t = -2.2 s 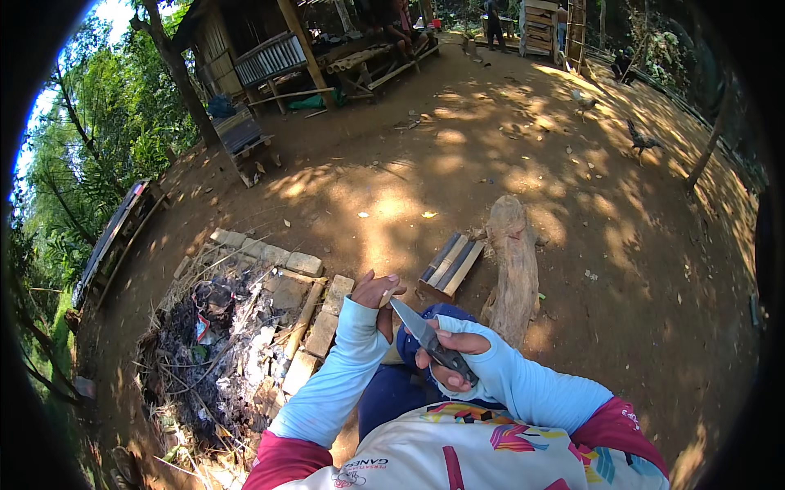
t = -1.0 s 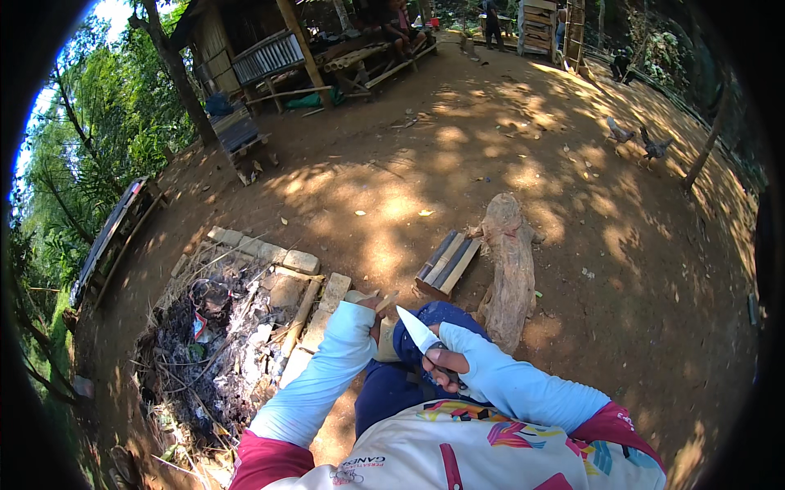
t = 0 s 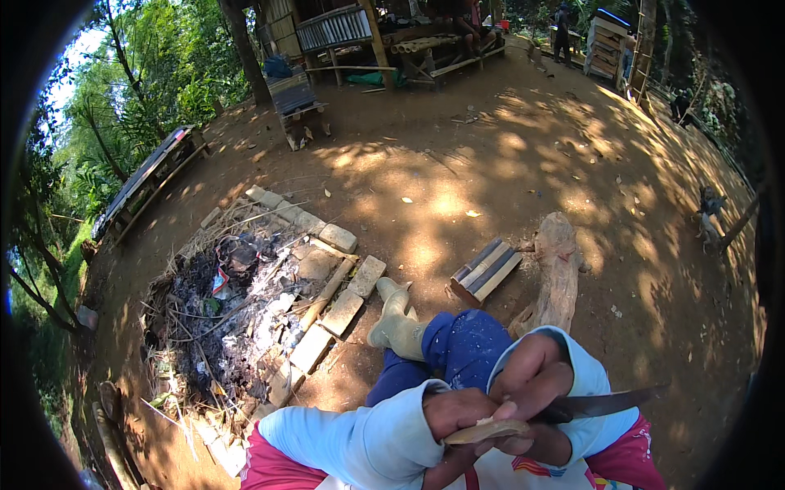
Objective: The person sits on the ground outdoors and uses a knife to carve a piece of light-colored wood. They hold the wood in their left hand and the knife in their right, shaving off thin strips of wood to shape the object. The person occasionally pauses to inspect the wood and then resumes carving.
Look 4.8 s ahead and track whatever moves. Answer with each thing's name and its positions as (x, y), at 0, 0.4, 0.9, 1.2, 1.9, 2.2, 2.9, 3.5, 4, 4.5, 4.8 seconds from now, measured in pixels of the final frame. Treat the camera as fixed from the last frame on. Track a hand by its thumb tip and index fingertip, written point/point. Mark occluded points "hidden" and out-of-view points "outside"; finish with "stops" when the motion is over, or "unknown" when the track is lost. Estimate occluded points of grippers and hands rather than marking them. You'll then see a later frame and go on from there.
black-handled knife: (577, 407) (524, 300) (521, 323) (528, 326) (508, 308) (504, 306) (468, 343) (464, 292) (467, 283) (468, 332) (476, 335)
carved bamboo piece: (488, 432) (448, 345) (431, 341) (422, 336) (429, 306) (428, 292) (422, 278) (423, 264) (420, 259) (418, 276) (418, 275)
left hand: (485, 446)/(513, 399) (476, 326)/(488, 307) (430, 283)/(441, 292) (430, 291)/(430, 263) (440, 306)/(441, 268) (440, 306)/(439, 269) (428, 280)/(426, 248) (425, 276)/(426, 245) (417, 279)/(417, 254) (420, 285)/(425, 256) (430, 288)/(428, 256)
right hand: (496, 447)/(500, 415) (491, 323)/(472, 292) (513, 334)/(508, 301) (534, 348)/(524, 304) (534, 336)/(511, 316) (533, 332)/(504, 310) (493, 356)/(450, 347) (483, 333)/(470, 302) (488, 316)/(474, 296) (476, 346)/(459, 326) (485, 349)/(466, 325)

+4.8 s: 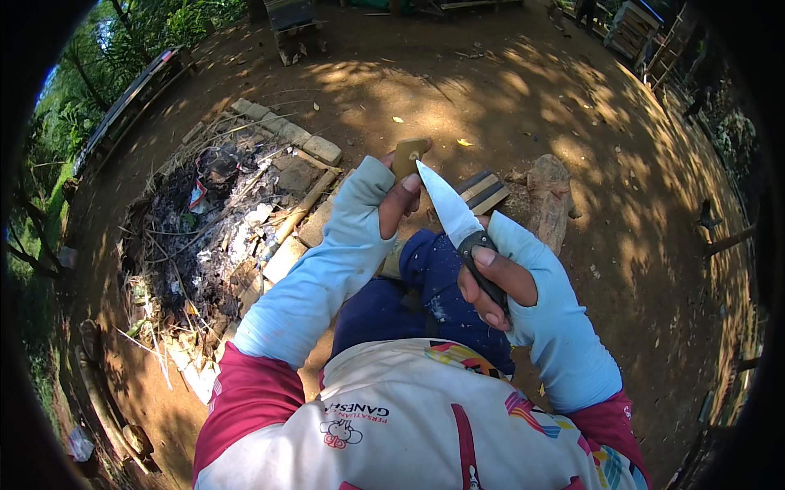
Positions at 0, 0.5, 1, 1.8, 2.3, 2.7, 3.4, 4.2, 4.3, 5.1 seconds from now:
black-handled knife: (467, 235) (457, 188) (459, 194) (446, 237) (445, 173) (452, 188) (436, 224) (501, 211) (492, 213) (481, 206)
carved bamboo piece: (406, 165) (401, 231) (411, 174) (401, 165) (405, 151) (406, 153) (402, 155) (411, 230) (409, 230) (422, 176)
left hand: (419, 180)/(419, 149) (424, 182)/(426, 150) (423, 188)/(425, 159) (405, 175)/(413, 150) (408, 166)/(409, 145) (407, 170)/(405, 164) (417, 173)/(411, 137) (418, 173)/(426, 143) (422, 175)/(430, 146) (427, 188)/(439, 181)
right hand: (478, 251)/(455, 226) (511, 255)/(480, 202) (498, 258)/(473, 206) (465, 253)/(427, 213) (480, 226)/(455, 177) (474, 218)/(450, 174) (457, 236)/(413, 212) (508, 244)/(505, 205) (507, 249)/(501, 205) (525, 248)/(494, 204)

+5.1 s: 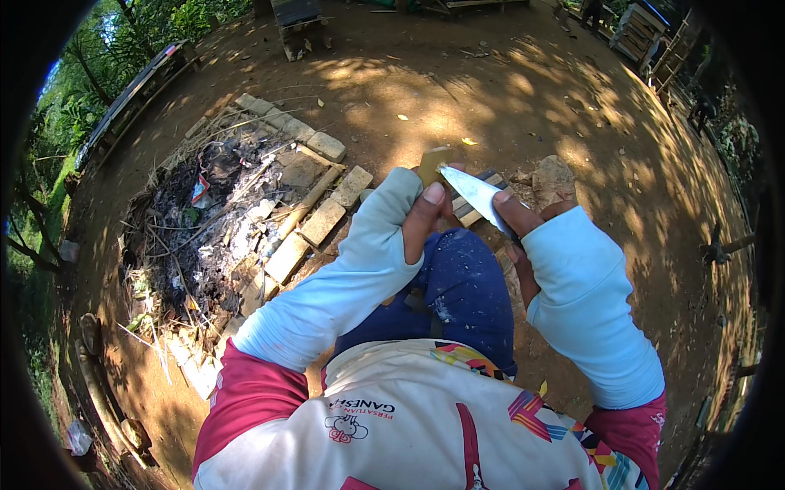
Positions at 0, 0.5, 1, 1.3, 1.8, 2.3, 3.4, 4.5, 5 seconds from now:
black-handled knife: (491, 206) (479, 239) (443, 261) (454, 206) (450, 220) (461, 265) (500, 264) (514, 265) (495, 268)
carved bamboo piece: (430, 174) (427, 172) (406, 179) (414, 161) (410, 163) (427, 198) (571, 284) (483, 223) (468, 209)
left hand: (436, 187)/(447, 180) (427, 182)/(436, 161) (415, 190)/(426, 178) (407, 174)/(418, 155) (403, 177)/(402, 170) (438, 209)/(445, 191) (556, 322)/(603, 268) (511, 161)/(495, 158) (485, 140)/(463, 130)
right hand: (533, 250)/(504, 204) (497, 256)/(474, 226) (470, 260)/(419, 253) (469, 244)/(461, 205) (451, 230)/(439, 215) (485, 270)/(447, 275) (490, 275)/(485, 268) (504, 272)/(500, 259) (461, 289)/(483, 265)

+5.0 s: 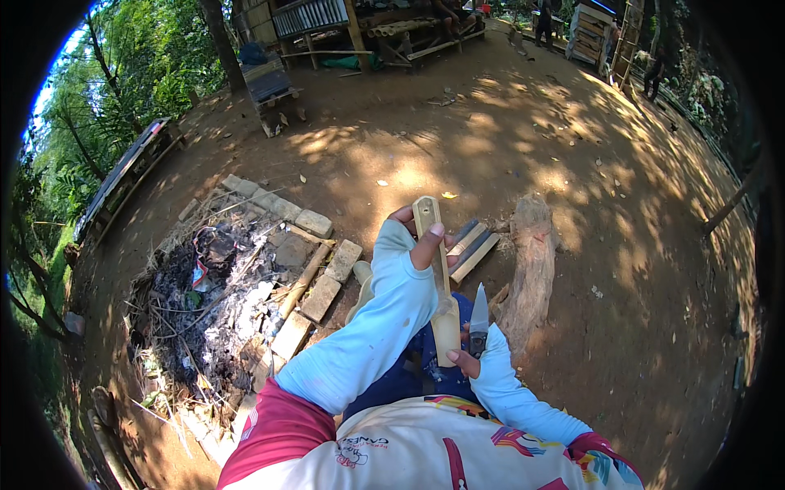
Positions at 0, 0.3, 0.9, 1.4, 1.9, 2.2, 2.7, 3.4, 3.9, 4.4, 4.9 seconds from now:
black-handled knife: (478, 328) (484, 311) (554, 286) (586, 225) (580, 265) (564, 269) (543, 263) (519, 259) (520, 258) (519, 259) (492, 300)
carved bamboo piece: (440, 284) (435, 277) (478, 305) (507, 306) (476, 243) (475, 244) (485, 248) (489, 257) (491, 261) (491, 264) (467, 314)
left hand: (441, 223)/(424, 213) (408, 215)/(401, 210) (407, 295)/(395, 288) (445, 340)/(427, 345) (444, 307)/(437, 324) (440, 312)/(432, 332) (445, 324)/(440, 340) (455, 343)/(455, 336) (461, 347)/(459, 343) (464, 351)/(461, 350) (438, 258)/(460, 250)
right hand: (448, 354)/(467, 327) (465, 333)/(477, 322) (543, 309)/(556, 293) (568, 259)/(585, 231) (567, 266)/(568, 260) (550, 273)/(552, 266) (530, 265)/(529, 263) (507, 265)/(494, 253) (509, 264)/(495, 256) (504, 266)/(498, 258) (476, 319)/(484, 303)

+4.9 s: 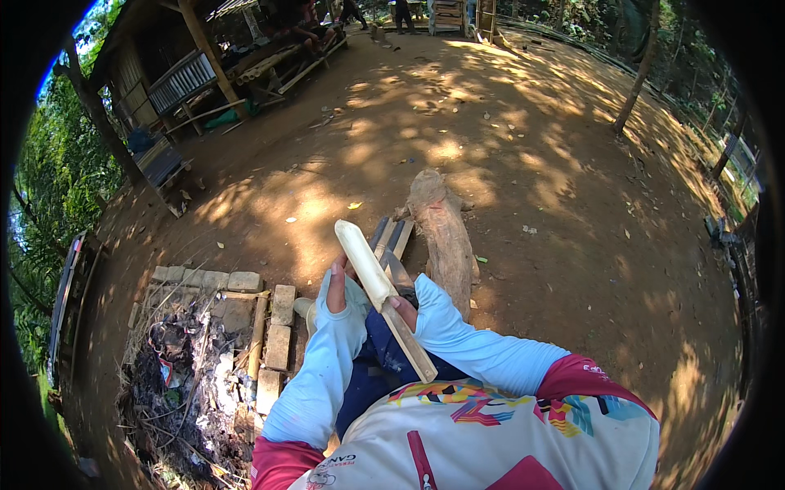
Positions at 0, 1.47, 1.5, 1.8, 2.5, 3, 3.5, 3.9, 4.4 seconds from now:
black-handled knife: (401, 278) (411, 287) (411, 288) (409, 292) (405, 305) (399, 303) (397, 298) (394, 291) (402, 306)
carved bamboo piece: (384, 300) (366, 287) (367, 288) (369, 286) (377, 289) (374, 288) (375, 282) (368, 273) (374, 290)
left hand: (331, 262)/(355, 248) (390, 307)/(383, 270) (390, 306)/(382, 270) (391, 310)/(384, 271) (393, 319)/(381, 288) (387, 315)/(378, 285) (385, 310)/(369, 285) (381, 302)/(374, 279) (388, 318)/(376, 286)
right hand: (393, 301)/(396, 285) (433, 307)/(415, 274) (433, 308)/(415, 275) (430, 316)/(411, 280) (427, 324)/(405, 295) (418, 320)/(394, 293) (415, 316)/(392, 286) (408, 319)/(392, 285) (418, 330)/(400, 297)

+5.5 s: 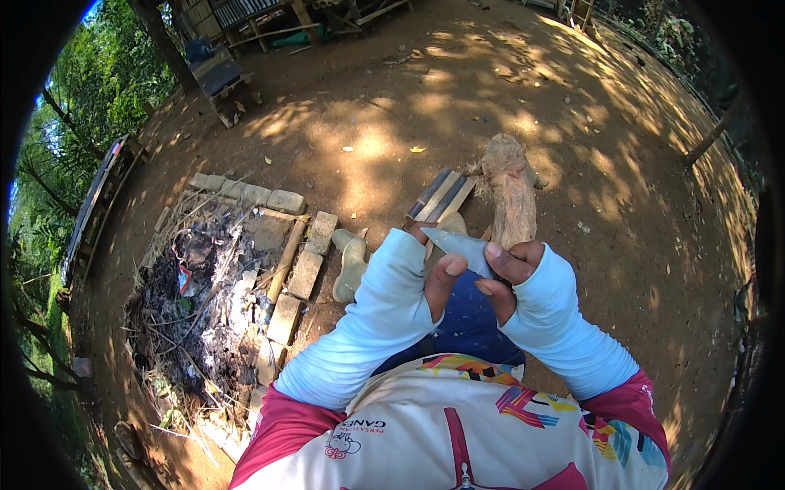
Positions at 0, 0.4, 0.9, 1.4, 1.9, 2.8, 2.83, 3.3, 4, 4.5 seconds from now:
black-handled knife: (476, 255) (479, 271) (479, 271) (475, 265) (468, 258) (463, 267) stops
carved bamboo piece: (449, 227) (451, 244) (455, 243) (452, 237) (445, 229) (438, 241) (438, 241) (437, 238) (440, 235) (429, 241)
left hand: (458, 261)/(450, 235) (463, 281)/(454, 238) (464, 280)/(452, 238) (455, 273)/(441, 239) (451, 261)/(443, 242) (449, 277)/(440, 236) stops
right hand: (478, 287)/(481, 249) (484, 301)/(483, 260) (484, 297)/(485, 262) (481, 291)/(481, 255) (475, 284)/(474, 252) (475, 294)/(468, 258) (474, 293)/(468, 258) (469, 291)/(465, 255) (471, 286)/(467, 252) (474, 291)/(472, 255)

